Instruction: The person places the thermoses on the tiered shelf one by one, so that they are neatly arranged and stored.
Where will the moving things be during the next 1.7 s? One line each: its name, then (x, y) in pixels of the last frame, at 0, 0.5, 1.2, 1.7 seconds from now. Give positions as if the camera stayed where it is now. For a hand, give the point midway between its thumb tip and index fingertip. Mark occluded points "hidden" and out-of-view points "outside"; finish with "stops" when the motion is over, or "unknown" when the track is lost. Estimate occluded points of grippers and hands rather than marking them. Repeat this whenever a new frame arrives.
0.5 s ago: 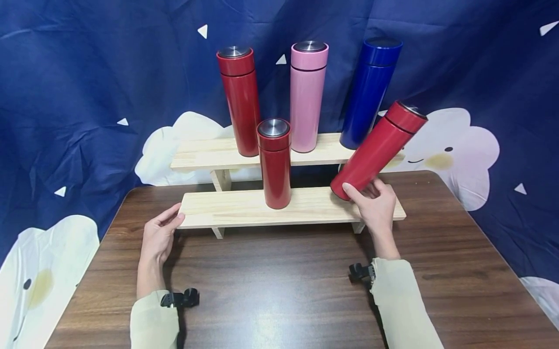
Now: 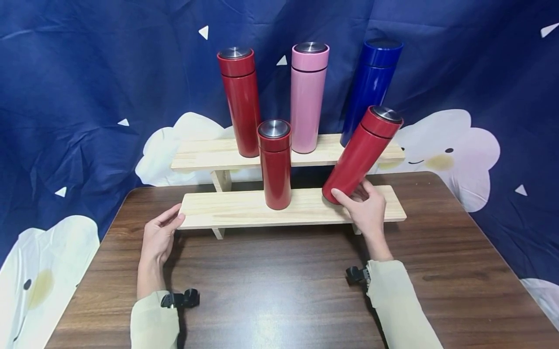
red thermos with silver top: (362, 156) (344, 160) (337, 162) hidden
right hand: (348, 182) (337, 185) (334, 185) unknown

